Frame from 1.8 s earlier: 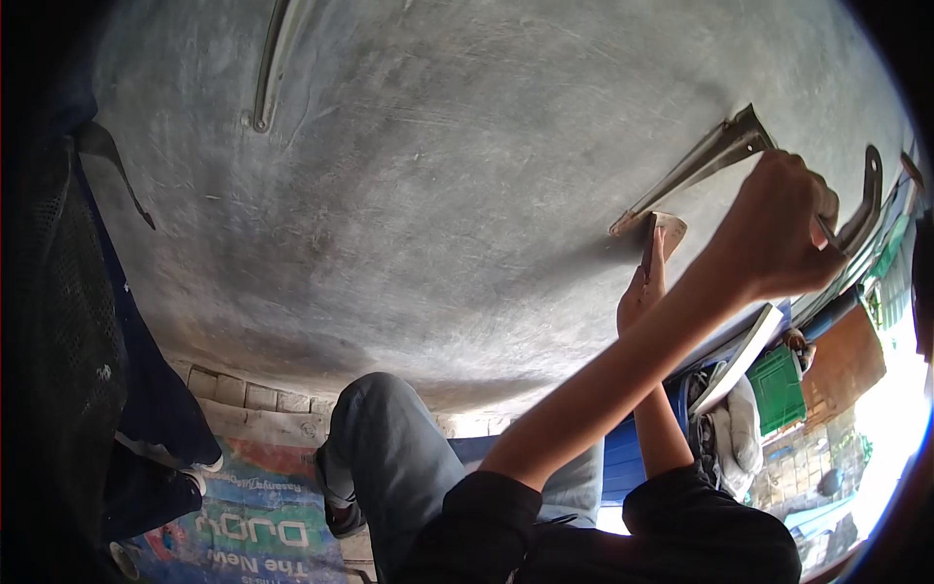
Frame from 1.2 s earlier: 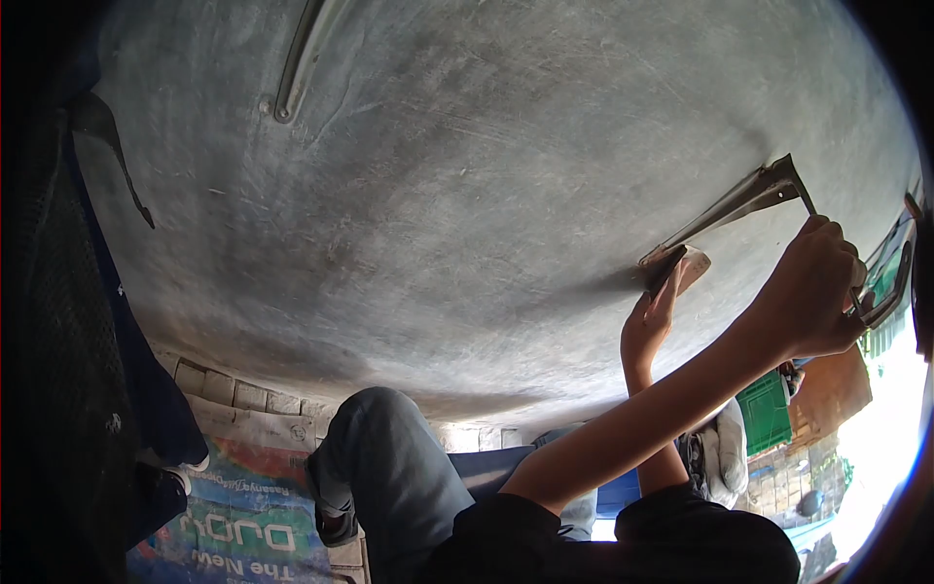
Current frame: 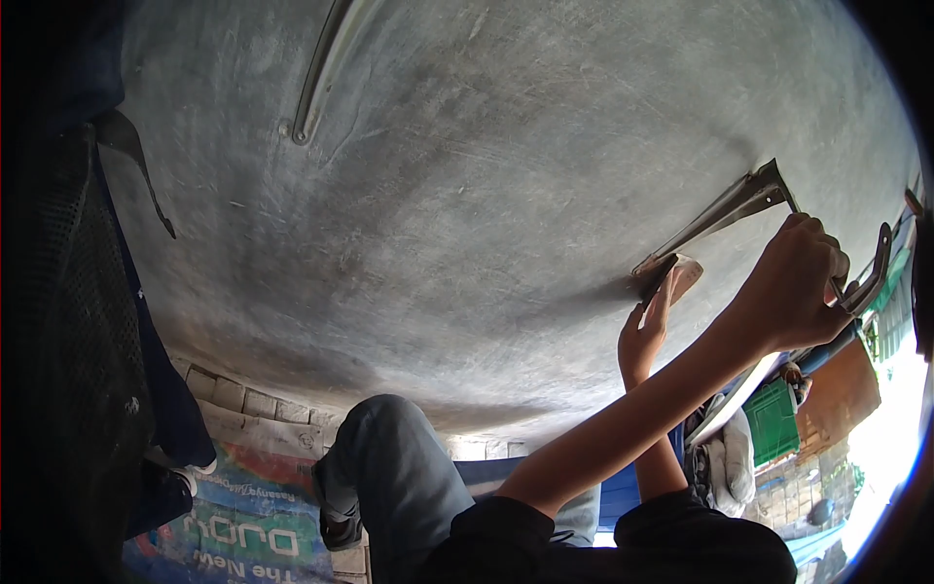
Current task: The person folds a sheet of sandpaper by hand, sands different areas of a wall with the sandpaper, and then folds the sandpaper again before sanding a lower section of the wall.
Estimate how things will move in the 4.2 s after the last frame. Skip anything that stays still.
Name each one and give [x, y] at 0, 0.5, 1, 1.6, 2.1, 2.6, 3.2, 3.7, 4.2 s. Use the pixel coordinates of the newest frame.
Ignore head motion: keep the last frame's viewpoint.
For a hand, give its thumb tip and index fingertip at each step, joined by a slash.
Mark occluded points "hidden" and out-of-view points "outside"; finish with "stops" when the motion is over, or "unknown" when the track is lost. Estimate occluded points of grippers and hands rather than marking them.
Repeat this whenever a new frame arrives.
sheet of sandpaper: [673, 277] [686, 281] [697, 283] [745, 260] [766, 244] [770, 236] [765, 231] [768, 227] [793, 213]
left hand: [834, 303]/[826, 299] [827, 263]/[814, 281] [831, 268]/[809, 287] [822, 274]/[797, 290] [820, 271]/[797, 285] [821, 270]/[798, 284] [816, 261]/[791, 276] stops
right hand: [645, 309]/[674, 269] [642, 312]/[659, 278] [658, 317]/[685, 286] [716, 277]/[744, 260] [737, 253]/[765, 238] [742, 251]/[767, 231] [737, 257]/[761, 231] [733, 252]/[765, 227] [763, 224]/[789, 207]

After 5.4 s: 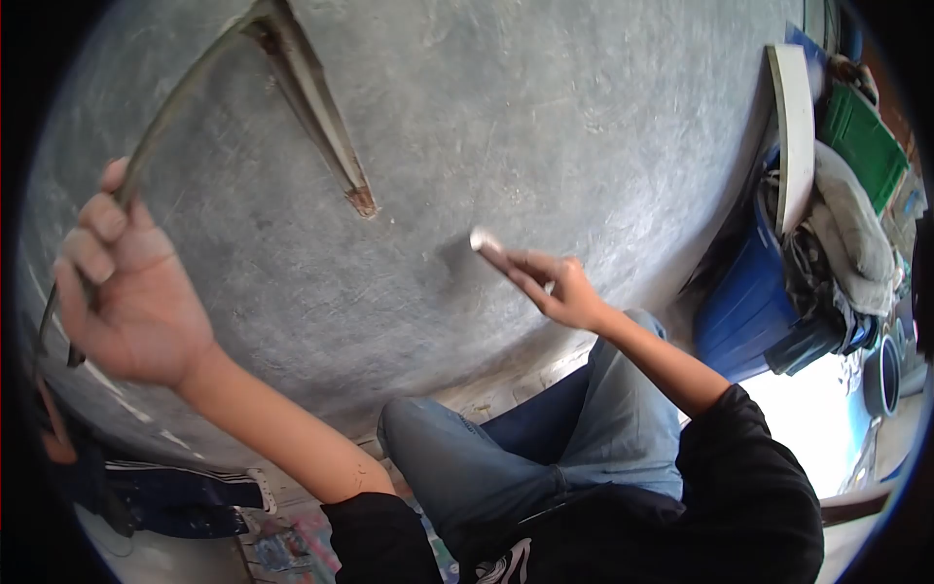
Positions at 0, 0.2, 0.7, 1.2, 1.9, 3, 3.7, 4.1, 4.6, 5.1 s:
sheet of sandpaper: [489, 248] [529, 348] [508, 356] [513, 358] [525, 325] [533, 309] [508, 359] [523, 345] [528, 320] [527, 323]
left hand: [63, 273]/[97, 280] [60, 341]/[44, 228] [502, 357]/[499, 349] [514, 362]/[508, 355] [505, 361]/[502, 366] [519, 373]/[515, 366] [515, 384]/[514, 385] [507, 338]/[516, 342] [519, 321]/[524, 322] [517, 322]/[521, 324]
right hand: [516, 277]/[506, 258] [534, 346]/[529, 343] [511, 353]/[509, 352] [512, 355]/[520, 357] [528, 319]/[522, 327] [540, 302]/[533, 306] [514, 350]/[514, 357] [532, 333]/[529, 341] [533, 314]/[531, 318] [530, 319]/[528, 323]

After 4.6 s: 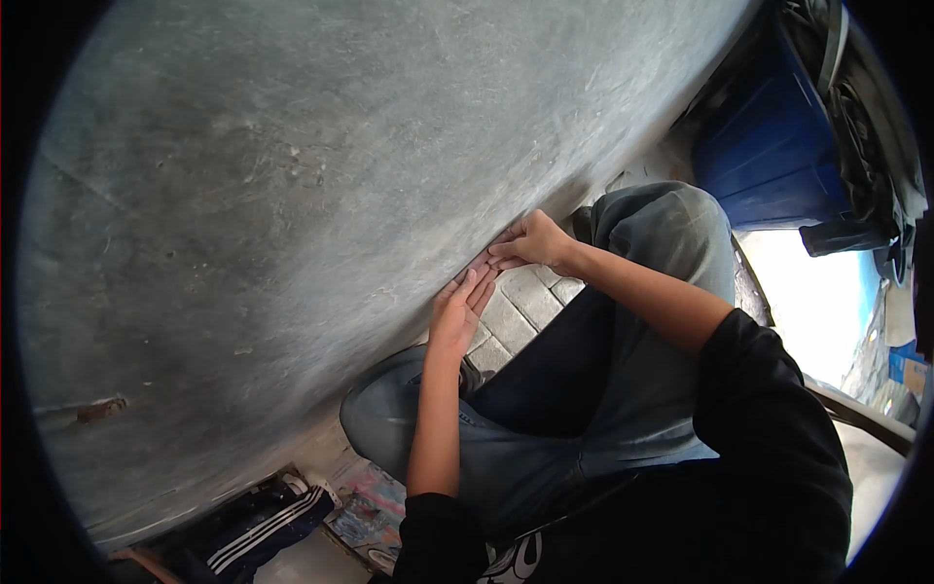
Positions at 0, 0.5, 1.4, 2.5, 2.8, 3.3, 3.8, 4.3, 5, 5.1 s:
sheet of sandpaper: [486, 258] [485, 263] [480, 265] [462, 278] [461, 277] [461, 276] [462, 278] [452, 279] stops
left hand: [472, 268]/[480, 257] [469, 273]/[478, 263] [464, 271]/[478, 262] [447, 283]/[456, 273] [447, 286]/[457, 274] [446, 283]/[458, 273] [447, 284]/[458, 274] [442, 284]/[445, 277] stops
right hand: [490, 251]/[490, 253] [488, 256]/[488, 260] [487, 256]/[488, 257] [467, 269]/[467, 274] [469, 268]/[470, 275] [468, 266]/[468, 272] [467, 268]/[467, 276] [459, 272]/[454, 279] stops

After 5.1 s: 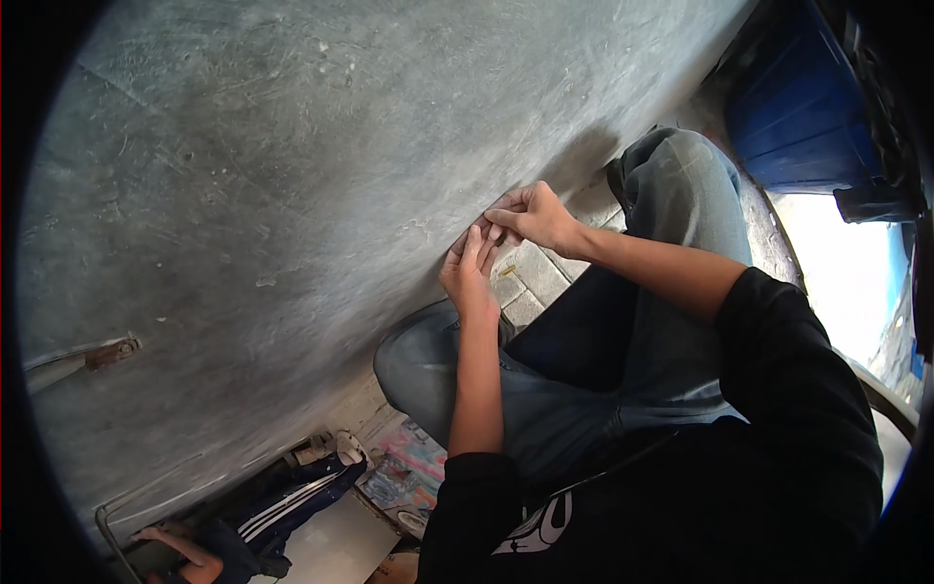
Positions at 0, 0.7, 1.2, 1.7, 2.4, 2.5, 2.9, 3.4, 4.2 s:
sheet of sandpaper: [486, 223] [483, 225] [484, 226] [484, 227] [484, 227] [486, 230] [488, 230] [490, 230] [461, 215]
left hand: [475, 228]/[478, 222] [473, 226]/[478, 221] [472, 229]/[479, 225] [474, 228]/[481, 223] [472, 230]/[479, 223] [472, 229]/[476, 222] [470, 229]/[475, 219] [470, 230]/[476, 224] [447, 220]/[459, 211]
right hand: [489, 212]/[487, 218] [490, 215]/[486, 222] [490, 218]/[488, 222] [486, 218]/[488, 224] [487, 219]/[487, 224] [489, 217]/[488, 223] [488, 221]/[485, 229] [488, 219]/[486, 226] [469, 204]/[472, 212]

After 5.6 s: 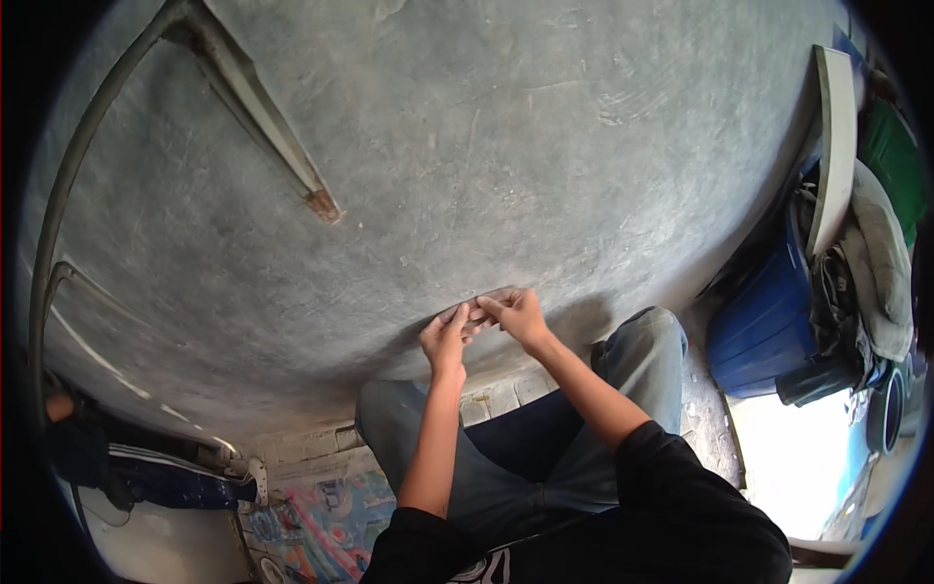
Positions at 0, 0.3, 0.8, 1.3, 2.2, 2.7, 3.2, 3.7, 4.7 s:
sheet of sandpaper: [476, 308] [551, 288] [537, 344] [432, 343] [405, 349] [455, 358] [456, 372] [452, 378] [437, 406]
left hand: [466, 306]/[465, 306] [545, 278]/[547, 277] [528, 338]/[536, 339] [475, 360]/[479, 350] [467, 353]/[473, 348] [440, 366]/[444, 362] unknown
right hand: [481, 298]/[476, 304] [557, 278]/[550, 281] [551, 341]/[540, 339] [440, 346]/[433, 343] [405, 350]/[405, 350] [460, 355]/[465, 353] [464, 368]/[469, 366] [457, 371]/[462, 369] [437, 391]/[445, 387]

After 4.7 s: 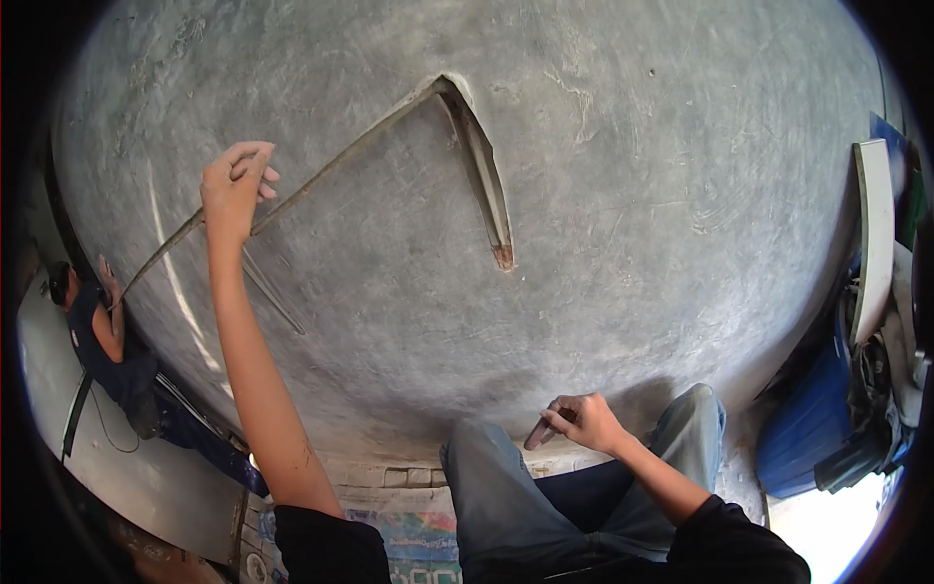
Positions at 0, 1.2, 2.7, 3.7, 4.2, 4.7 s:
sheet of sandpaper: [543, 429] [547, 437] [571, 455] [569, 455] [574, 452] [577, 452]
left hand: [266, 151]/[271, 148] [274, 153]/[276, 154] outside [724, 0]/[701, 38] [247, 47]/[321, 40] [178, 198]/[189, 190]
right hand: [547, 415]/[552, 416] [553, 423]/[557, 423] [588, 435]/[583, 446] [586, 434]/[582, 445] [591, 432]/[585, 442] [594, 432]/[588, 445]

